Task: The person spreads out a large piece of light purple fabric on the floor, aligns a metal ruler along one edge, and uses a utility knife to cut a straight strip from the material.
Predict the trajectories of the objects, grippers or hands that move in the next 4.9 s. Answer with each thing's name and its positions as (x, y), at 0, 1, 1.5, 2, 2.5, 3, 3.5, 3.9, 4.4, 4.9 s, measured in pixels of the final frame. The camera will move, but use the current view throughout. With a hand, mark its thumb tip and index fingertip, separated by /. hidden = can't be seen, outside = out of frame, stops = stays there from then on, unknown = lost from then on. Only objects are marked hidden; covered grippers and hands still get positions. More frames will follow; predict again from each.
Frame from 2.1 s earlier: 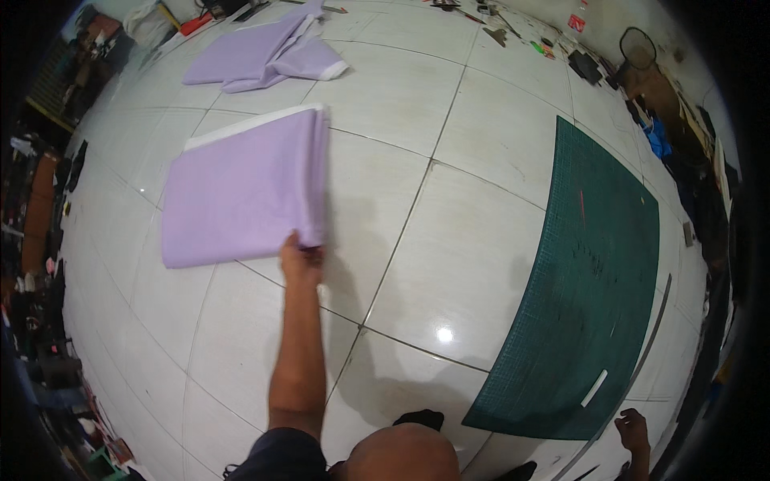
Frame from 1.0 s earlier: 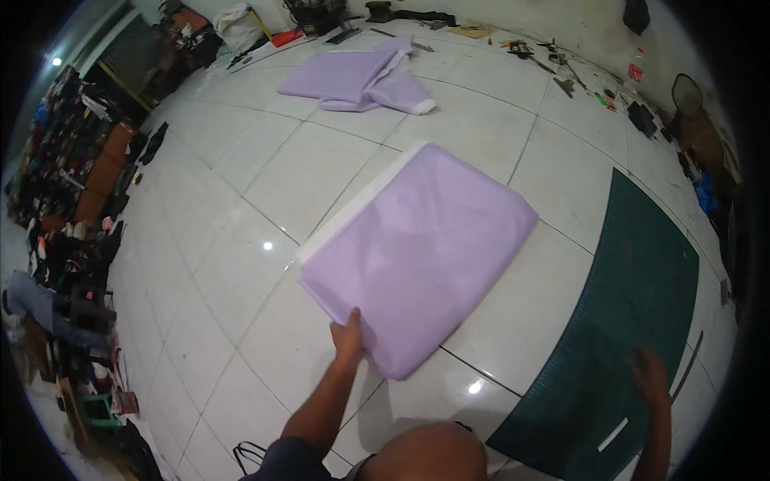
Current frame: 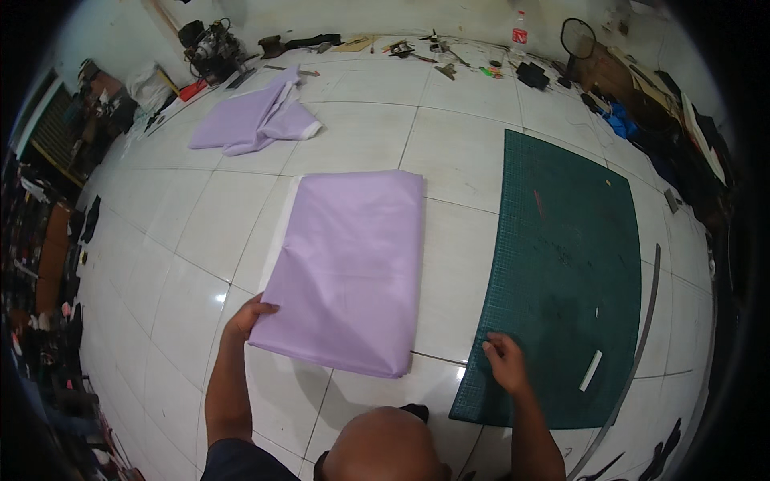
large light purple fabric with white edges: (346, 272) (424, 278) (411, 282) (409, 279) (400, 279) (395, 275) (404, 277) (405, 278) (428, 241) (437, 273)
left hand: (277, 309)/(282, 296) (357, 310)/(341, 298) (296, 330)/(288, 334) (294, 322)/(292, 319) (355, 273)/(354, 274) (433, 299)/(434, 276) (297, 288)/(270, 279) (287, 280)/(277, 283) (286, 280)/(275, 276) (439, 249)/(433, 215)
right hand: (487, 346)/(490, 337) (544, 335)/(548, 332) (543, 337)/(550, 334) (547, 339)/(559, 329) (403, 329)/(416, 288) (430, 261)/(438, 261) (434, 260)/(443, 255) (435, 255)/(442, 245) (585, 224)/(589, 204) (567, 291)/(571, 277)

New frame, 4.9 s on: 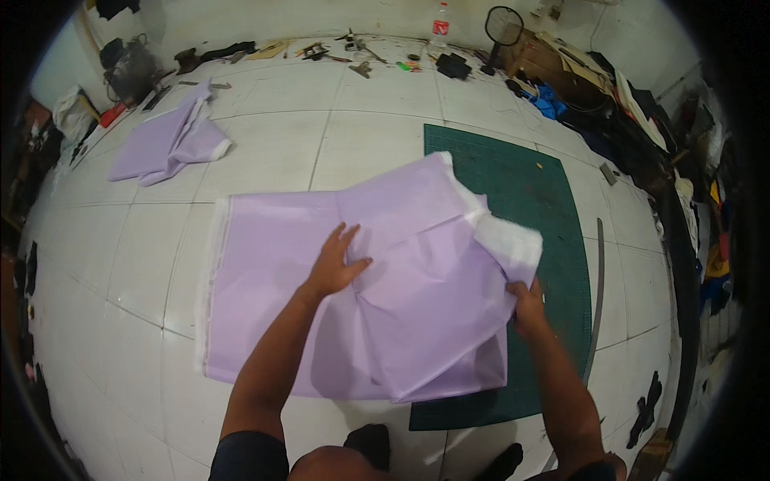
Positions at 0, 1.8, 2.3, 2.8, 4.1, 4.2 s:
large metal bulldog clip: (612, 455) (612, 455) (612, 455) (612, 455) (626, 423) (640, 377)
left hand: (366, 263)/(355, 228) (229, 272)/(206, 268) (207, 270)/(199, 275) unknown
right hand: (511, 287)/(513, 271) (551, 368)/(561, 359) (631, 411)/(639, 410) (566, 468)/(574, 468) (634, 426)/(631, 424) (652, 378)/(645, 375)

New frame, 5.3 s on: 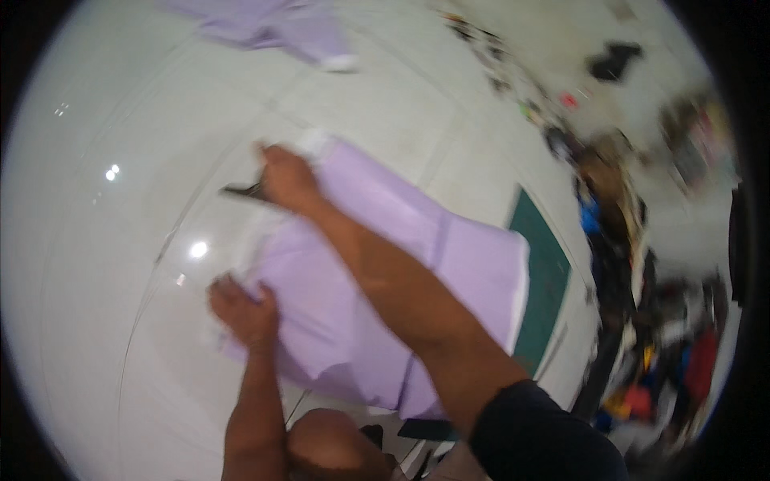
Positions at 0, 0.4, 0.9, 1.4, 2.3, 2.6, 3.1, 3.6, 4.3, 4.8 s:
large light purple fabric with white edges: (385, 271) (385, 295) (366, 276) (410, 309) (430, 323) (462, 348) (442, 346) (378, 315) (387, 311) (408, 326)
large metal bulldog clip: (248, 190) (525, 317) (517, 405) (523, 406) stops
left hand: (252, 287)/(217, 279) (236, 280)/(205, 272) (212, 332)/(182, 334) (224, 329)/(229, 325) (235, 341)/(223, 324) (187, 300)/(180, 288) (25, 207)/(22, 210) (150, 318)/(158, 326) (133, 269)/(118, 272) (184, 298)/(183, 303)
right hand: (254, 158)/(259, 167) (528, 299)/(523, 306) (525, 395)/(527, 400) (484, 332)/(492, 323) (514, 333)/(516, 326) (546, 364)/(548, 358) (534, 391)/(535, 387) (542, 388)/(548, 387) (529, 383)/(530, 380) (502, 399)/(501, 397)

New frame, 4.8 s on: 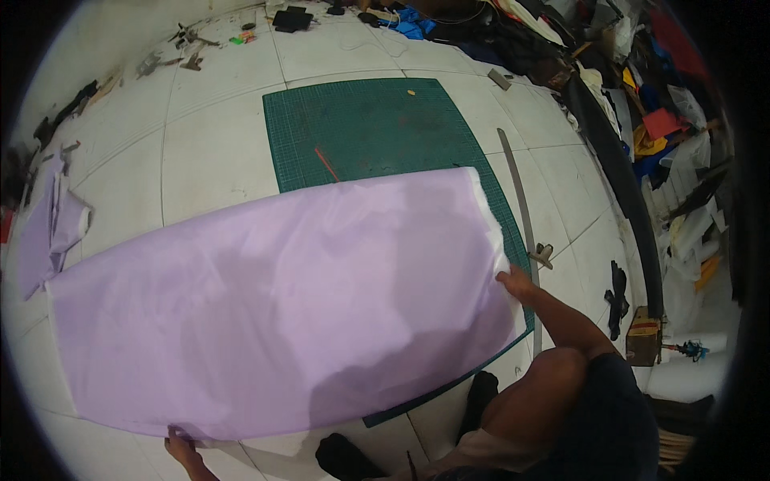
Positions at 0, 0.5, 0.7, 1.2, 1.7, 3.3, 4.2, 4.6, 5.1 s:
large light purple fabric with white edges: (289, 310) (330, 288) (328, 286) (402, 271) (421, 267) (425, 266) (422, 260) stops
left hand: (165, 425)/(173, 427) (167, 411)/(158, 415) (158, 365)/(133, 357) (396, 247)/(381, 214) (400, 250)/(386, 218) stops
right hand: (498, 273)/(501, 267) (491, 254)/(496, 248) (488, 272)/(492, 262) (496, 279)/(501, 267) (501, 318)/(509, 304) (498, 292)/(502, 286) (492, 292)/(493, 283) (498, 284)/(502, 273) (495, 288)/(499, 282)

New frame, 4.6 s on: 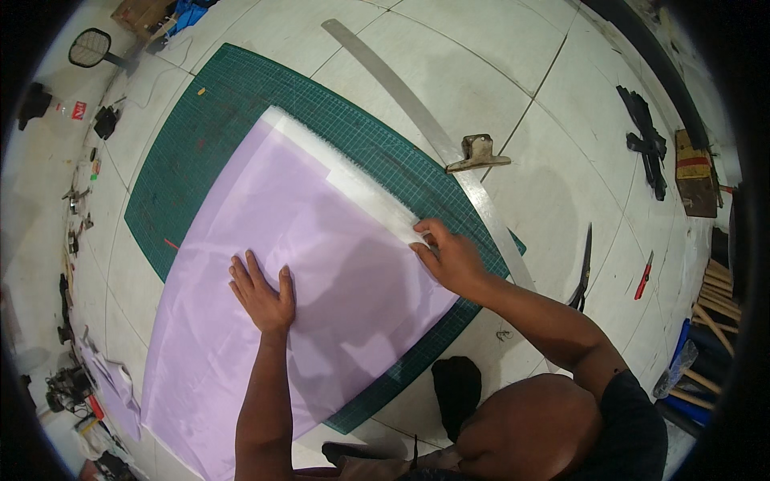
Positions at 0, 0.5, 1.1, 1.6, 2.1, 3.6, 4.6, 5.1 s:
large light purple fabric with white edges: (283, 292) (281, 294) (282, 294) (281, 297) (274, 303) (232, 370) (248, 348) (273, 328)
right hand: (416, 248)/(420, 225) (415, 255)/(416, 246) (401, 269)/(396, 250) (412, 245)/(419, 234) (415, 244)/(427, 220) (441, 208)/(455, 185) (415, 242)/(428, 220) (444, 268)/(450, 253)

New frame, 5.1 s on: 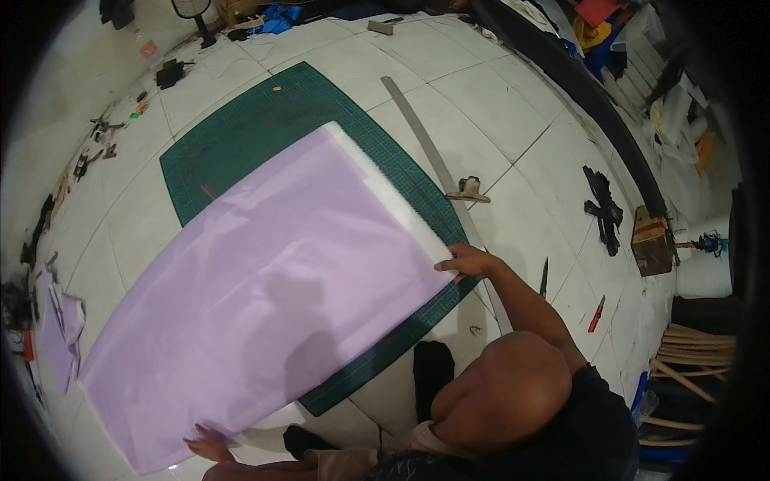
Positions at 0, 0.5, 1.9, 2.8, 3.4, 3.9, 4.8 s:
large light purple fabric with white edges: (274, 298) (262, 293) (262, 293) (262, 293) (262, 293) (262, 293) (299, 270)
large metal bulldog clip: (469, 190) (472, 190) (107, 282) (89, 342) (82, 368) stops
left hand: (197, 424)/(188, 436) (219, 410)/(200, 416) (182, 463)/(192, 477) (185, 464)/(192, 479) (184, 465)/(191, 480) (191, 465)/(200, 479) (222, 359)/(214, 346)
right hand: (438, 266)/(440, 264) (476, 201)/(483, 181) (86, 263)/(102, 267) (74, 339)/(81, 329) (76, 360)/(76, 349) (373, 205)/(402, 189) (407, 250)/(417, 231)

